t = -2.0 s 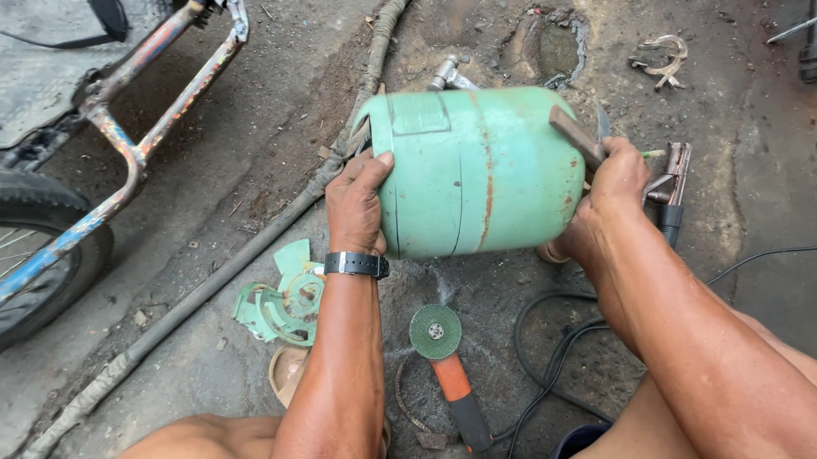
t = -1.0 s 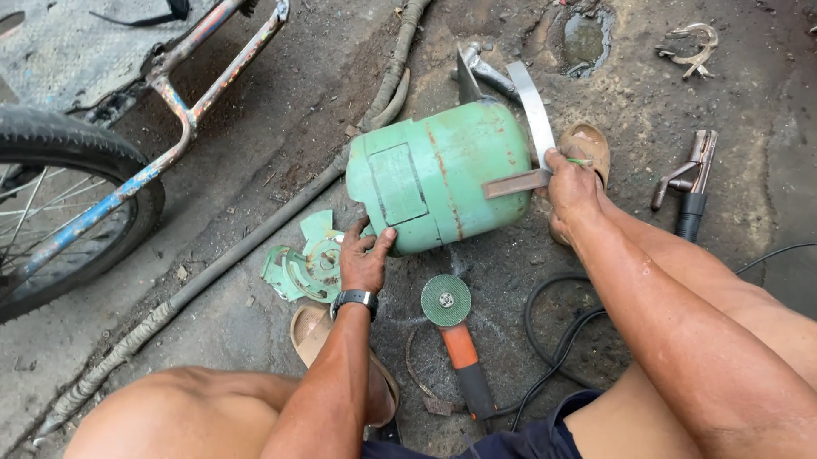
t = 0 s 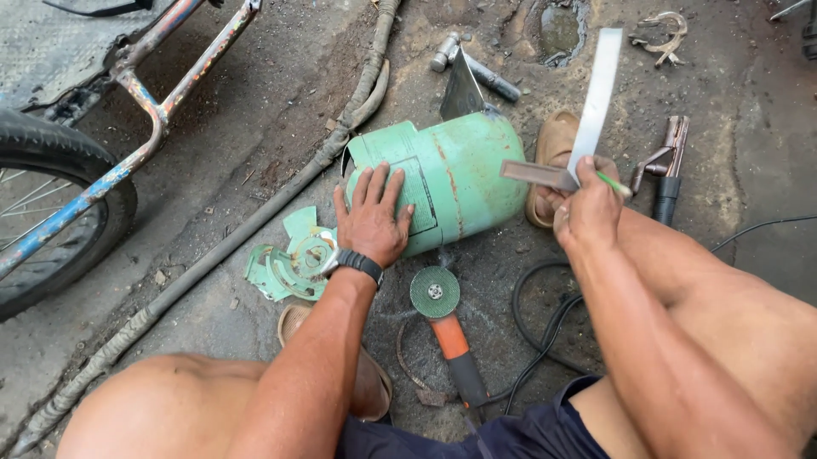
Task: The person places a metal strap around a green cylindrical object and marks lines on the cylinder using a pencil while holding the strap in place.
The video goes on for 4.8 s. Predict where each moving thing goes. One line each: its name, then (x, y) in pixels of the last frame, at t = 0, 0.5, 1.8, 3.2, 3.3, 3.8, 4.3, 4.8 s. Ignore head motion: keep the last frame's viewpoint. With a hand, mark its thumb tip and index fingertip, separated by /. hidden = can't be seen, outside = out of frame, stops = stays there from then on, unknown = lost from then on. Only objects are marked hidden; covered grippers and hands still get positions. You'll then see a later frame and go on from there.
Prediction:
try square with flexible metal blade: (592, 115) (423, 204) (414, 192) (416, 193) (416, 193) (437, 187) (574, 122) (531, 29)
green pencil: (611, 184) (465, 277) (449, 260) (450, 260) (450, 259) (478, 264) (580, 195) (573, 148)
left hand: (411, 204)/(399, 168) (404, 189)/(383, 148) (422, 229)/(409, 161) (425, 224)/(406, 149) (424, 223)/(407, 149) (403, 175)/(383, 138) (345, 167)/(337, 184) (333, 147)/(338, 170)
right hand: (581, 162)/(580, 160) (447, 253)/(446, 255) (434, 242)/(442, 246) (436, 244)/(441, 247) (436, 244)/(441, 248) (463, 245)/(463, 246) (574, 172)/(573, 174) (542, 60)/(539, 63)

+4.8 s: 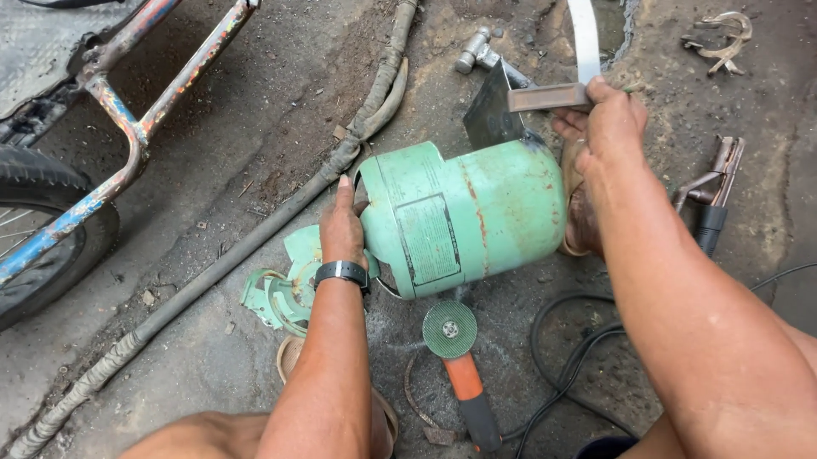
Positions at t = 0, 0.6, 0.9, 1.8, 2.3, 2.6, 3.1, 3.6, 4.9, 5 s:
green metal cylinder tank: (460, 217) (466, 217) (474, 224) (439, 175) (429, 187) (438, 205) (430, 189) (429, 152) (447, 172) (449, 175)
try square with flexible metal blade: (587, 48) (544, 45) (548, 52) (555, 171) (526, 213) (579, 144) (660, 41) (456, 175) (410, 201) (412, 202)
green pencil: (626, 194) (621, 125) (619, 91) (646, 248) (605, 284) (677, 231) (713, 122) (529, 260) (467, 276) (471, 280)
left hand: (343, 179)/(347, 195) (374, 189)/(366, 200) (390, 201)/(376, 203) (356, 238)/(354, 219) (373, 252)/(347, 244) (370, 203)/(353, 209) (340, 191)/(325, 193) (378, 169)/(338, 192) (398, 187)/(381, 213) (398, 192)/(379, 219)
right hand: (597, 87)/(592, 89) (569, 82)/(570, 83) (576, 92)/(571, 89) (605, 216)/(595, 216) (585, 259)/(581, 266) (621, 196)/(606, 204) (668, 88)/(643, 78) (511, 237)/(503, 242) (460, 253)/(458, 255) (465, 258)/(463, 260)

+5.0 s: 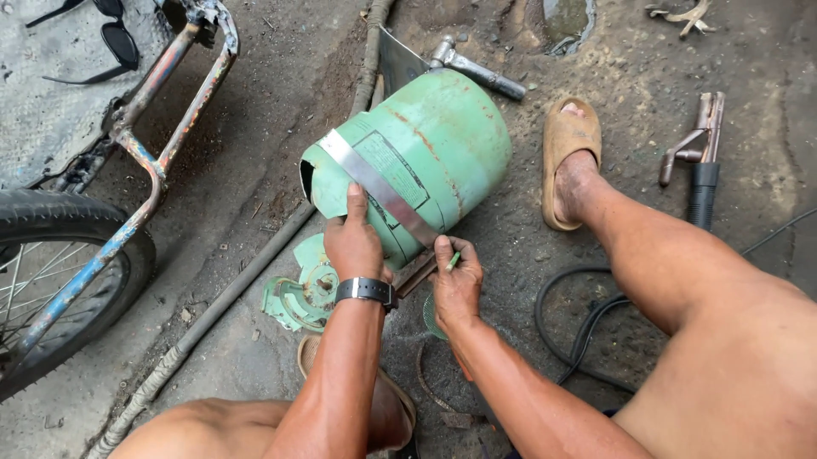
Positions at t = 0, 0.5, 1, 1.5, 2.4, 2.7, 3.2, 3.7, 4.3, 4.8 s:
green metal cylinder tank: (407, 164) (408, 181) (413, 180) (416, 181) (458, 181) (455, 176) (455, 154) stops
try square with flexible metal blade: (384, 195) (556, 98) (488, 105) (512, 116) (531, 108) (514, 117) (539, 72) (439, 179) stops
green pencil: (453, 260) (592, 194) (561, 168) (566, 166) (582, 183) (567, 164) (589, 143) (478, 263) (462, 254) (462, 253)
left hand: (359, 183)/(357, 213) (357, 196)/(337, 220) (354, 203)/(362, 211) (374, 179)/(348, 195) (376, 189)/(376, 201) (413, 185)/(385, 169) (434, 173)/(425, 142) (445, 181)/(411, 129) (450, 207)/(432, 136) (451, 208)/(428, 131)
right hand: (444, 241)/(445, 244) (569, 158)/(570, 158) (532, 140)/(531, 142) (545, 145)/(541, 149) (578, 148)/(578, 149) (562, 136)/(558, 150) (576, 122)/(566, 128) (476, 237)/(464, 242) (452, 234)/(455, 241) (448, 234)/(451, 237)

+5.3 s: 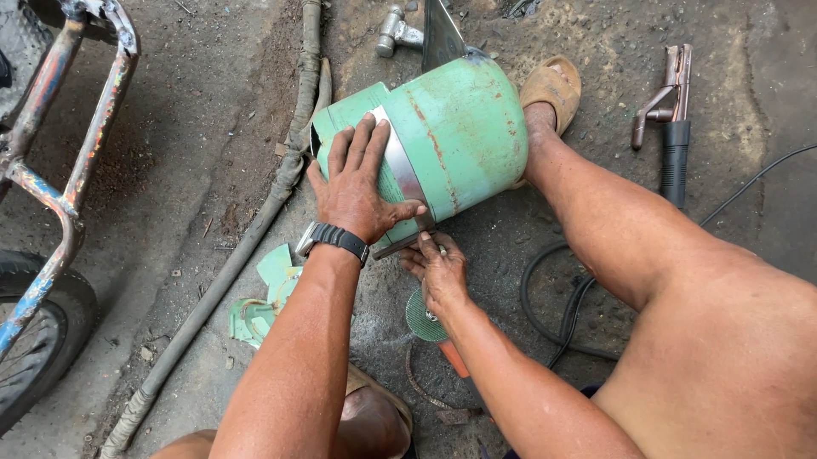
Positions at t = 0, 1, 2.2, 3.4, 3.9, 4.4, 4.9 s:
green pencil: (442, 249) (441, 247) (439, 250) (438, 251) (437, 250) (443, 248) (487, 168)
right hand: (422, 231)/(425, 232) (422, 231)/(425, 231) (421, 231)/(424, 231) (421, 233)/(421, 233) (421, 233)/(420, 234) (426, 233)/(428, 233) (460, 147)/(455, 140)

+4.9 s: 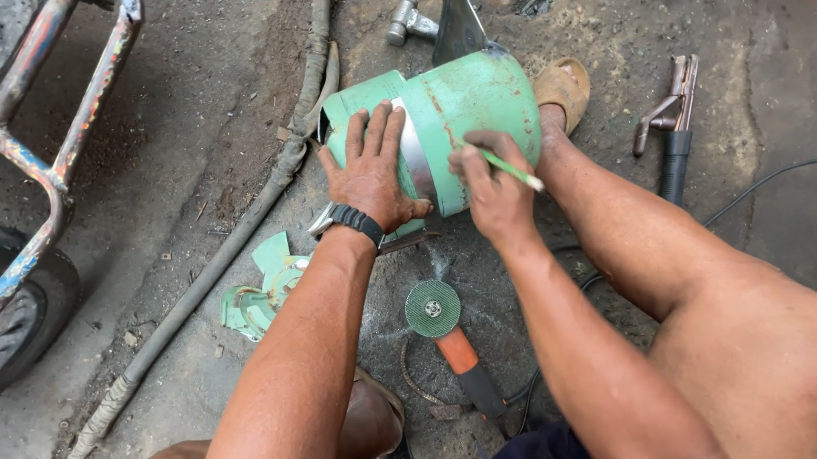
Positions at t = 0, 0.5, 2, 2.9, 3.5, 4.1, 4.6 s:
green pencil: (504, 166) (440, 74) (442, 95) (413, 52) (417, 56) (500, 237) (471, 238)
right hand: (480, 143)/(473, 135) (413, 90)/(413, 100) (416, 117)/(433, 130) (406, 93)/(412, 98) (406, 86)/(419, 102) (477, 225)/(470, 220) (442, 232)/(446, 223)

